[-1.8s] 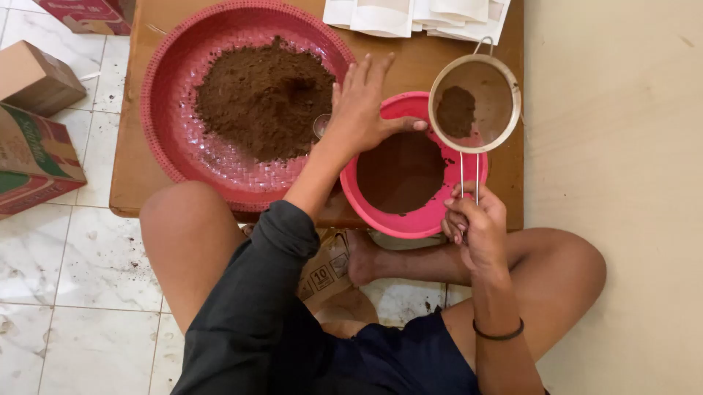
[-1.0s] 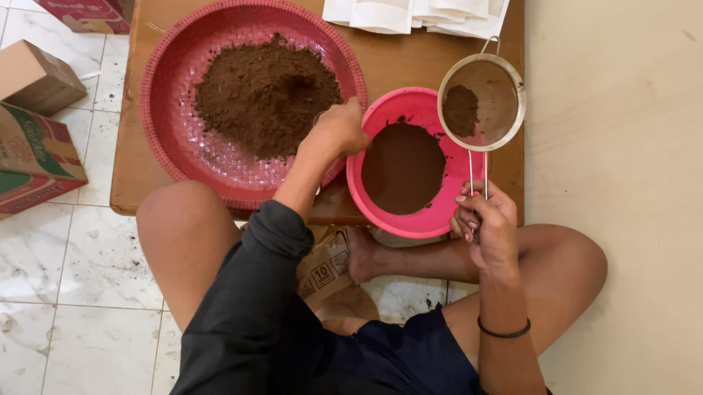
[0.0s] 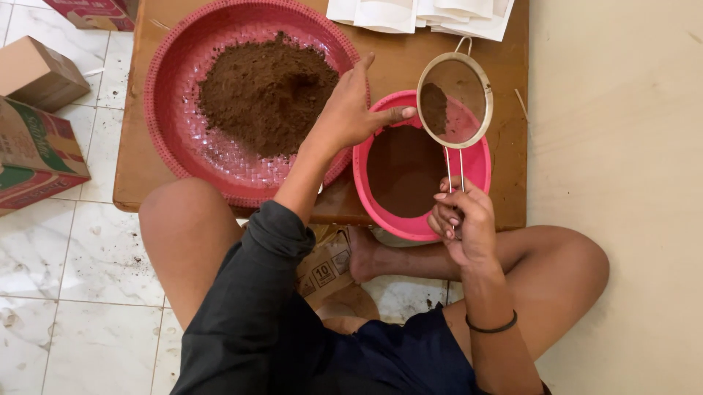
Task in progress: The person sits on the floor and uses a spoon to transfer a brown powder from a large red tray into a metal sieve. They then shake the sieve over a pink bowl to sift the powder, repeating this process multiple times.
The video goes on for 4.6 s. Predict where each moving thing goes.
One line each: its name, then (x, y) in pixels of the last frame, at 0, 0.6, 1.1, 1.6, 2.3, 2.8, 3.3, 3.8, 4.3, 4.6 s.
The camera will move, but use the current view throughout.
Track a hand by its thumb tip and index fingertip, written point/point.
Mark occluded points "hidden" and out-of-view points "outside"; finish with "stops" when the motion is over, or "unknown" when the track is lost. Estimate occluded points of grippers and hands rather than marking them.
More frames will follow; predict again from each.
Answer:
metal sieve: (455, 103) (434, 105) (428, 106) (459, 93) (459, 98) (441, 97) (431, 105) (490, 112) (487, 112) (484, 107)
left hand: (411, 117)/(367, 57) (399, 125)/(357, 56) (396, 121)/(351, 51) (413, 116)/(368, 46) (422, 119)/(379, 50) (398, 122)/(351, 46) (386, 136)/(356, 56) (369, 122)/(368, 87) (371, 131)/(361, 99) (360, 128)/(354, 94)
right hand: (444, 198)/(444, 189) (435, 202)/(436, 195) (435, 202)/(433, 194) (445, 190)/(448, 183) (445, 194)/(446, 186) (433, 193)/(434, 186) (438, 202)/(435, 197) (477, 201)/(475, 194) stops

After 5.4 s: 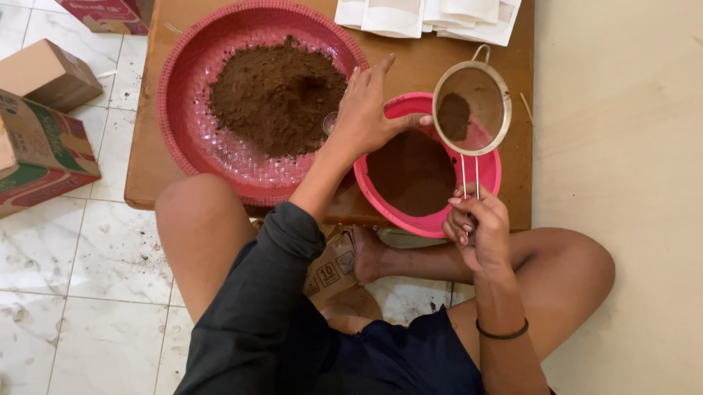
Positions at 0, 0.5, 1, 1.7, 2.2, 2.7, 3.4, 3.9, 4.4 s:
metal sieve: (472, 111) (454, 107) (451, 103) (438, 105) (471, 114) (483, 113) (495, 111) stops
left hand: (430, 125)/(390, 57) (424, 125)/(383, 55) (412, 121)/(372, 51) (412, 119)/(372, 51) (425, 128)/(389, 61) (399, 118)/(390, 77) (374, 128)/(363, 97) (360, 142)/(358, 105) (369, 136)/(361, 105)
right hand: (459, 202)/(458, 195) (446, 199)/(448, 195) (441, 195)/(441, 187) (439, 196)/(437, 188) (450, 204)/(452, 197) (460, 203)/(461, 197) (469, 201)/(471, 192) stops

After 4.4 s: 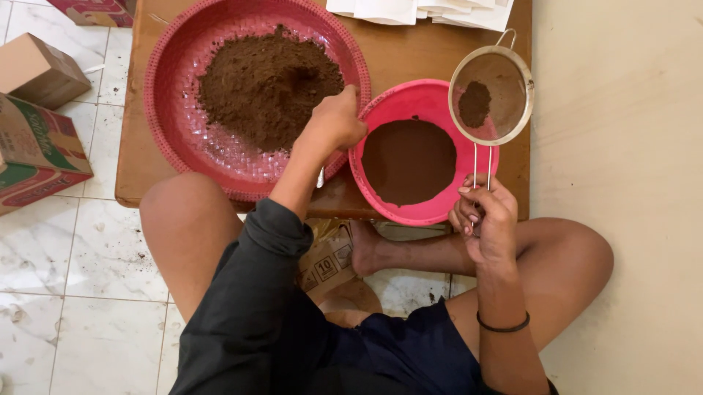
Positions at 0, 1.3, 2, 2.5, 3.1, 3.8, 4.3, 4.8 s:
metal sieve: (491, 98) (445, 90) (449, 89) (469, 86) (475, 84) (447, 82) (427, 86) (420, 92)
left hand: (363, 128)/(355, 96) (409, 110)/(363, 42) (415, 106)/(369, 41) (430, 101)/(377, 27) (429, 100)/(382, 25) (412, 98)/(358, 27) (395, 114)/(349, 35) (385, 117)/(346, 46)
right hand: (466, 191)/(468, 182) (436, 188)/(436, 180) (443, 183)/(442, 177) (451, 181)/(451, 175) (456, 180)/(457, 174) (435, 184)/(435, 172) (427, 193)/(424, 180) (425, 196)/(423, 185)

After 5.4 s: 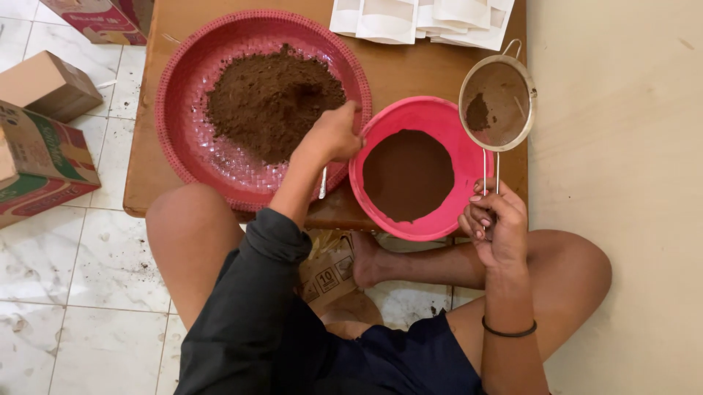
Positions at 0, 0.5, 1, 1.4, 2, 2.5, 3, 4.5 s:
metal sieve: (498, 105) (481, 106) (455, 100) (454, 100) (448, 100) (423, 101) (432, 98) (480, 111)
left hand: (363, 140)/(358, 112) (361, 141)/(357, 113) (412, 117)/(361, 54) (414, 117)/(364, 52) (404, 122)/(355, 53) (394, 132)/(349, 55) (390, 127)/(345, 51) (439, 130)/(401, 57)
right hand: (477, 201)/(479, 188) (464, 201)/(465, 190) (445, 200)/(445, 190) (441, 197)/(442, 184) (435, 194)/(436, 183) (425, 202)/(424, 191) (427, 196)/(428, 186) (468, 212)/(469, 200)

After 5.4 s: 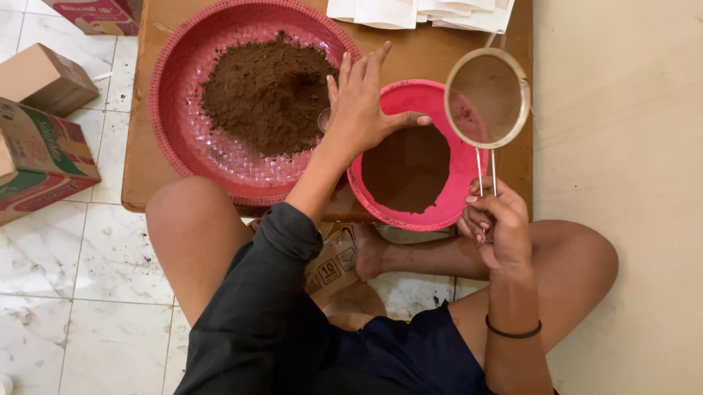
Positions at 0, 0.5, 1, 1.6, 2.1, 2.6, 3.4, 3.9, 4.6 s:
metal sieve: (487, 100) (468, 91) (311, 57) (276, 98) (266, 98) (258, 105) (235, 65) (216, 41) (201, 47)
left hand: (428, 125)/(385, 44) (409, 115)/(362, 37) outside (129, 33)/(141, 28) (156, 37)/(162, 35) (150, 38)/(157, 30) (263, 123)/(253, 157) (256, 124)/(259, 126) (219, 127)/(222, 127)
right hand: (475, 201)/(475, 190) (462, 194)/(462, 186) (344, 172)/(342, 168) (300, 175)/(302, 179) (304, 175)/(310, 190) (297, 180)/(309, 195) (281, 171)/(275, 161) (221, 205)/(250, 151) (318, 186)/(334, 176)

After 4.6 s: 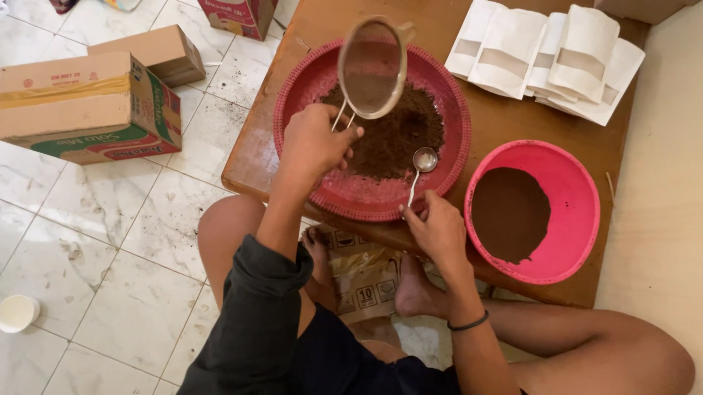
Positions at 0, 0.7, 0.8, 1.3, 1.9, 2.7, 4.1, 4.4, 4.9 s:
metal sieve: (371, 70) (382, 84) (386, 91) (385, 91) (372, 83) (368, 82) (373, 114) (386, 114) (389, 118)
metal spoon: (417, 178) (422, 169) (427, 165) (429, 145) (437, 141) (422, 160) (433, 134) (418, 140) (416, 133)
left hand: (356, 137)/(355, 138) (358, 146)/(348, 136) (359, 149)/(349, 141) (357, 143)/(342, 142) (346, 138)/(334, 134) (343, 139)/(332, 133) (341, 162)/(339, 149) (354, 162)/(353, 149) (356, 164)/(353, 150)
right hand: (403, 214)/(417, 209) (430, 188)/(434, 192) (439, 171)/(442, 175) (445, 129)/(445, 131) (438, 135)/(434, 140) (443, 158)/(434, 157) (473, 137)/(463, 135) (453, 142)/(442, 139) (439, 143)/(433, 137)

